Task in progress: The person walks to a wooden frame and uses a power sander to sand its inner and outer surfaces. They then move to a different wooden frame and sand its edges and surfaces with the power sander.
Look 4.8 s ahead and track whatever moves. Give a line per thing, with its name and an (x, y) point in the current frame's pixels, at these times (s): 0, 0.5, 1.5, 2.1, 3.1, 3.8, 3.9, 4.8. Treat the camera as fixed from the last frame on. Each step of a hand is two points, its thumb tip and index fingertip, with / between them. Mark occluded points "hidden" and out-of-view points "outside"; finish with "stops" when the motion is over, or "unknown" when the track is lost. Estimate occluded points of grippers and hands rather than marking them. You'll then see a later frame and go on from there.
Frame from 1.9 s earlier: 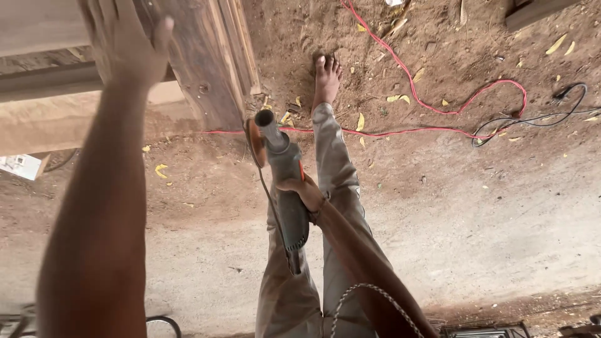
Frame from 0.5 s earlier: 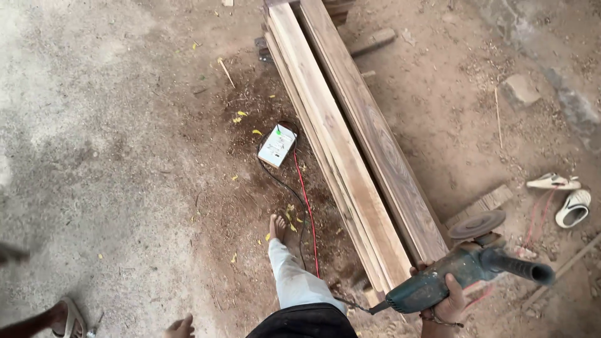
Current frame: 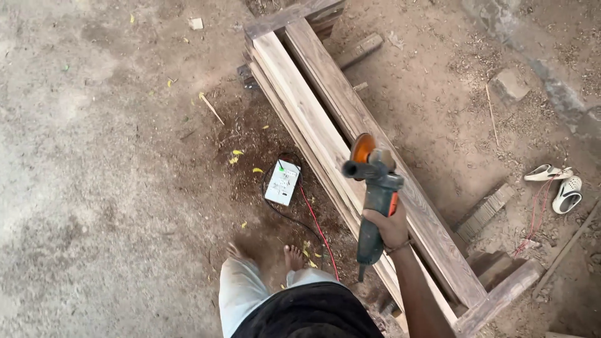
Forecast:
power sander with orange disc: (379, 192) (281, 104) (273, 21) (291, 25) (299, 20) (321, 48) (323, 54) (318, 63)
right hand: (365, 212)/(376, 196) (260, 119)/(280, 115) (253, 23)/(276, 32) (286, 25)/(295, 40) (293, 23)/(300, 36) (314, 47)/(320, 61) (316, 54)/(320, 68) (309, 67)/(309, 80)

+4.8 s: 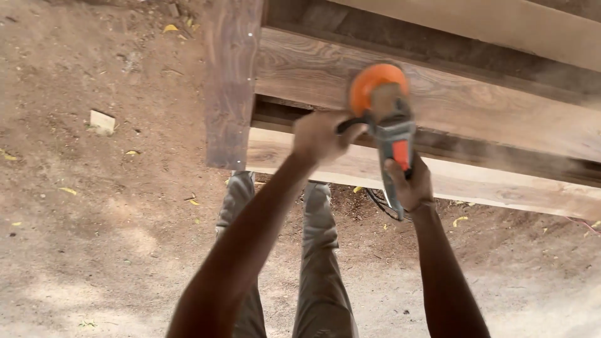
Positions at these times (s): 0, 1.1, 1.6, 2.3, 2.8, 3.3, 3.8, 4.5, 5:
power sander with orange disc: (393, 127) (269, 91) (267, 107) (311, 143) (284, 127) (344, 147) (268, 121) (426, 120) (457, 195)
left hand: (366, 128)/(356, 129) (226, 95)/(233, 99) (233, 118)/(233, 119) (274, 147)/(275, 146) (253, 138)/(252, 135) (314, 153)/(310, 154) (234, 130)/(235, 127) (400, 119)/(390, 117) (438, 186)/(424, 187)
right hand: (389, 162)/(392, 157) (275, 132)/(296, 125) (275, 146)/(295, 124) (316, 178)/(332, 159) (292, 165)/(310, 143) (345, 181)/(360, 174) (283, 174)/(303, 141) (415, 172)/(433, 155) (466, 227)/(441, 211)

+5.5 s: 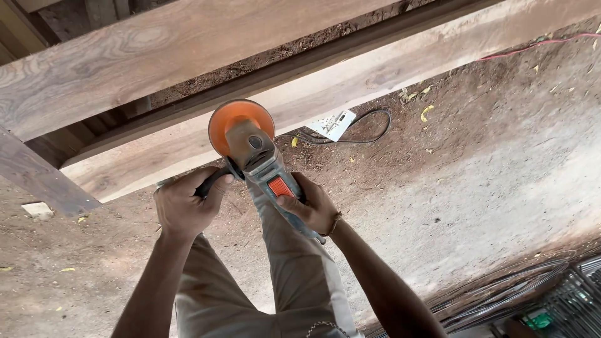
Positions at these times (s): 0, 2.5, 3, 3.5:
power sander with orange disc: (264, 166) hidden outside outside

